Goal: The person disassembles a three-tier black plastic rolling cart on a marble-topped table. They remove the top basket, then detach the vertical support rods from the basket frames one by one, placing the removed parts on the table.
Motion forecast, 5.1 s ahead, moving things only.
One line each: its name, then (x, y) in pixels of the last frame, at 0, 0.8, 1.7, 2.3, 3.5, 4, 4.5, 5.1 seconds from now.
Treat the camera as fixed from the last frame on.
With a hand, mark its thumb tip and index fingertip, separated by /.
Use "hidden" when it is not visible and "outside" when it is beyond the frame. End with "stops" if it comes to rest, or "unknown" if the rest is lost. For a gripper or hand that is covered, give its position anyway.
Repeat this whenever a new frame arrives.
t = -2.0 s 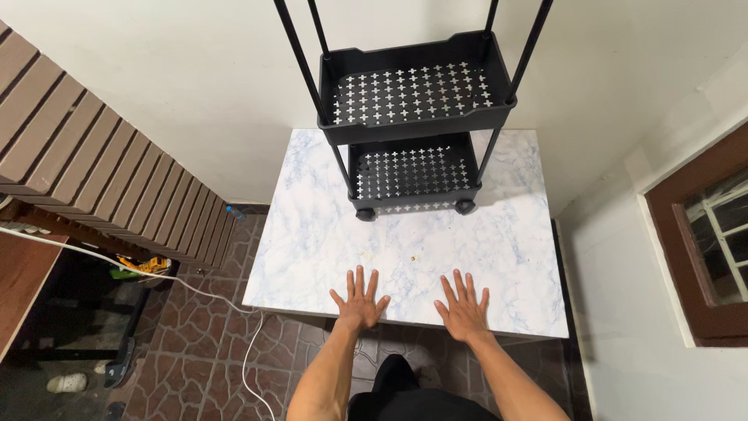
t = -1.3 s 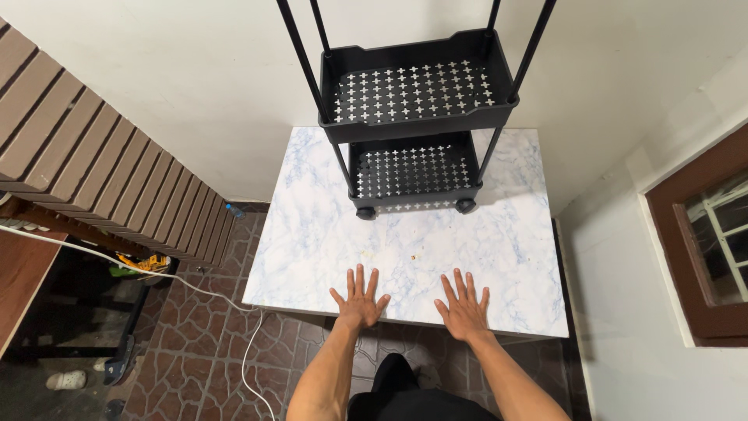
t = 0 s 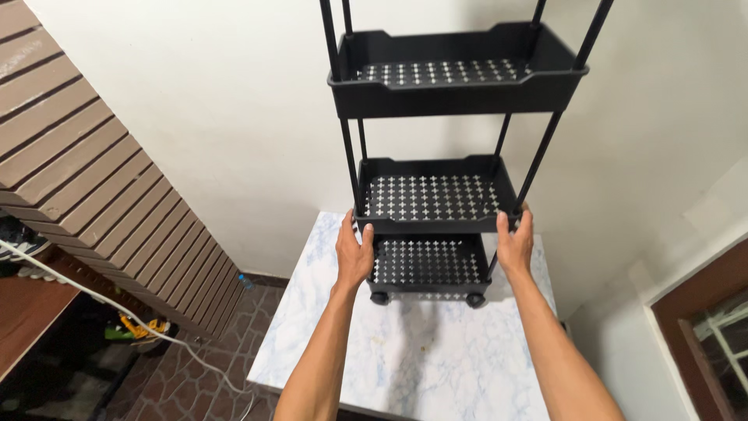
black tiered rolling cart: (442, 146) (442, 146) (442, 146) (429, 158) (442, 144) (439, 148) (435, 150) (423, 172)
left hand: (368, 226)/(351, 209) (326, 154)/(309, 133) outside outside (340, 85)/(329, 55) (340, 84)/(337, 65) (310, 123)/(305, 107) (330, 230)/(327, 220)
right hand: (500, 214)/(521, 200) (553, 157)/(579, 137) outside outside (548, 148)/(538, 139) (555, 168)/(534, 182) (530, 140)/(520, 163) (438, 161)/(458, 176)

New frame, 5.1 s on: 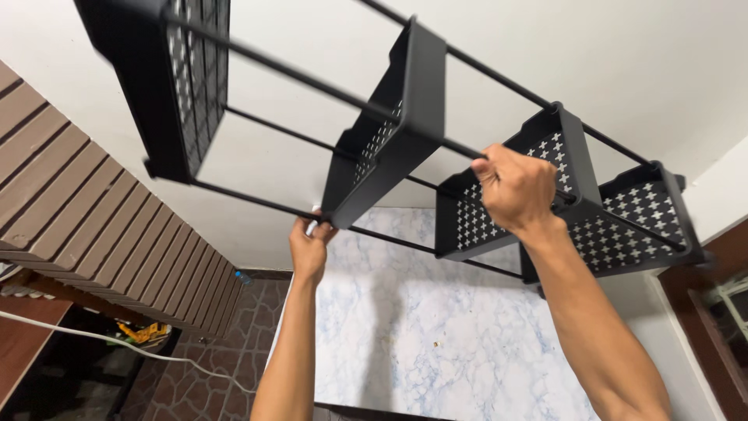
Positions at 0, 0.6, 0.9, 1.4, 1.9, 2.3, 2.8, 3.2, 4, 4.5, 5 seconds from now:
black tiered rolling cart: (444, 164) (432, 197) (431, 207) (407, 201) (377, 194) (369, 195) (385, 203) (358, 195) (332, 184) (335, 188) (335, 192)
left hand: (326, 223)/(321, 211) (337, 256)/(330, 248) (343, 265)/(341, 261) (347, 273)/(357, 274) (342, 256)/(354, 267) (347, 258)/(362, 262) (341, 262)/(349, 268) (235, 237)/(242, 240) (195, 152)/(203, 160) (196, 149)/(202, 164) (196, 152)/(203, 166)
right hand: (471, 157)/(489, 171) (411, 197)/(432, 201) (400, 207)/(424, 211) (381, 212)/(398, 216) (370, 208)/(386, 212) (365, 214)/(387, 216) (314, 184)/(329, 176) (220, 190)/(230, 179) (202, 190)/(220, 186) (207, 190)/(228, 187) (208, 194)/(233, 193)

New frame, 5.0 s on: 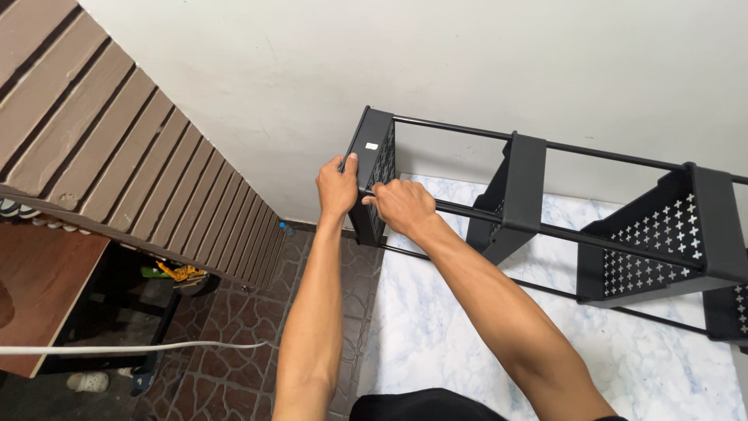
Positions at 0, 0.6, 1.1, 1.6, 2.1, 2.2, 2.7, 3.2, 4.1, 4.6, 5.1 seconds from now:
black tiered rolling cart: (566, 229) (577, 228) (577, 228) (574, 229) (575, 228) (575, 228) (574, 230) (577, 224) (603, 235) (643, 254) (651, 283)
left hand: (353, 154)/(353, 169) (352, 153)/(351, 167) (350, 154)/(350, 171) (349, 155)/(349, 174) (351, 156)/(350, 174) (351, 156)/(351, 174) (354, 155)/(353, 173) (348, 155)/(349, 167) (356, 205)/(350, 197) (362, 228)/(344, 219) (369, 217)/(345, 197)
right hand: (364, 202)/(386, 201) (363, 202)/(385, 203) (361, 203)/(385, 205) (361, 204)/(385, 205) (363, 207)/(383, 204) (363, 206)/(382, 204) (369, 207)/(386, 204) (392, 200)/(408, 187) (489, 224)/(518, 184) (510, 219)/(530, 177) (526, 183)/(531, 177)

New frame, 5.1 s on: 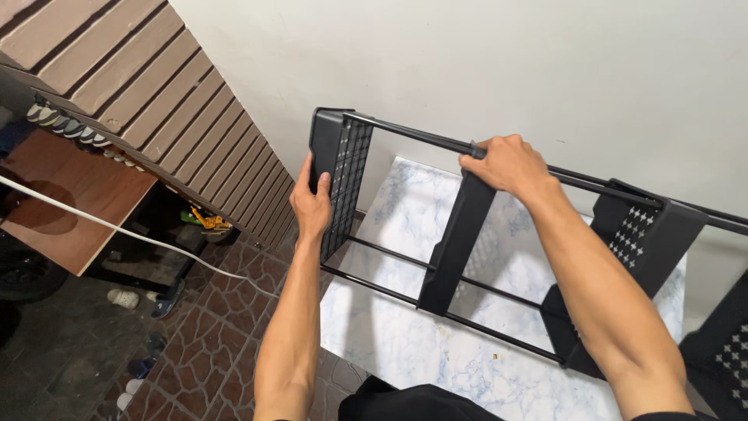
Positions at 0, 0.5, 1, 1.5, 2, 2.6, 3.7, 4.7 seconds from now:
black tiered rolling cart: (532, 257) (545, 261) (551, 250) (547, 248) (545, 260) (540, 251) (510, 255) (498, 251)
left hand: (326, 173)/(309, 153) (351, 166)/(339, 146) (368, 162)/(358, 145) (372, 165)/(363, 150) (383, 168)/(376, 153) (381, 171)/(374, 152) (359, 200)/(355, 175) (364, 195)/(361, 166)
right hand: (464, 162)/(479, 161) (480, 158)/(494, 160) (489, 159)/(503, 159) (486, 162)/(503, 164) (494, 173)/(513, 167) (392, 229)/(400, 221) (351, 241)/(362, 239) (348, 237)/(363, 233)

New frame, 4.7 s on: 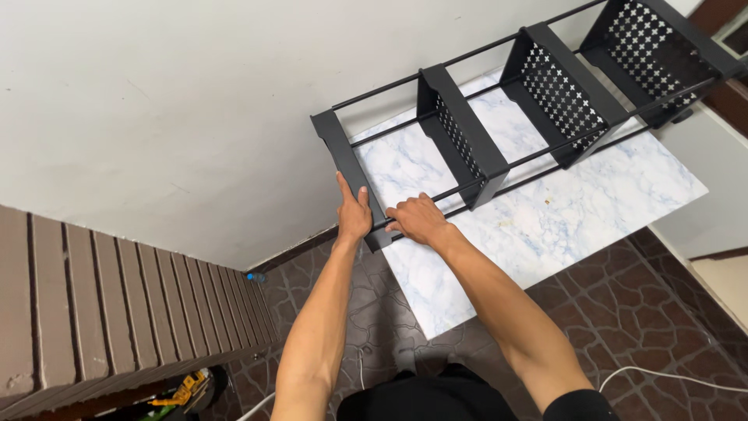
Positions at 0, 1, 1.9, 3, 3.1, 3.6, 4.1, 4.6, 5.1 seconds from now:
left hand: (363, 187)/(334, 170) (365, 186)/(335, 171) (363, 187)/(333, 171) (362, 185)/(333, 169) (362, 185)/(333, 170) (362, 185)/(335, 169) (358, 186)/(329, 174) (414, 183)/(409, 166) (499, 193)/(488, 199)
right hand: (387, 230)/(392, 216) (385, 230)/(397, 218) (383, 230)/(401, 219) (382, 229)/(401, 220) (382, 228)/(402, 220) (390, 227)/(401, 212) (419, 211)/(424, 193) (501, 208)/(507, 202) (567, 186)/(573, 182)

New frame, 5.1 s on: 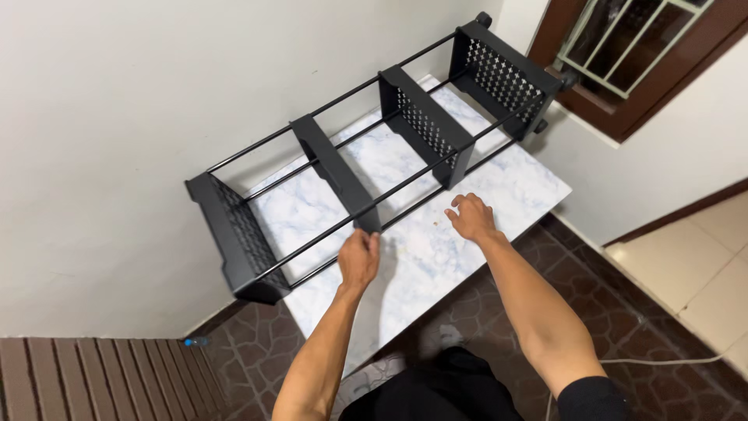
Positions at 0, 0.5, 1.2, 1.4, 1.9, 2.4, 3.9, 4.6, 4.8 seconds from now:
black tiered rolling cart: (381, 152) (383, 143) (389, 132) (390, 128) (396, 113) (388, 118) (372, 121) (356, 127) (357, 127)
left hand: (377, 234)/(368, 241) (361, 226)/(358, 229) (361, 206)/(361, 214) (349, 186)/(351, 196) (322, 143)/(303, 134) (315, 133)/(295, 121) (216, 209)/(212, 203) (199, 221)/(210, 224) (199, 222)/(221, 227)
right hand: (448, 213)/(456, 207) (452, 182)/(471, 150) (452, 154)/(473, 132) (450, 130)/(468, 103) (441, 73)/(455, 45) (425, 66)/(443, 41) (278, 155)/(280, 152) (236, 244)/(241, 228) (238, 242)/(248, 225)

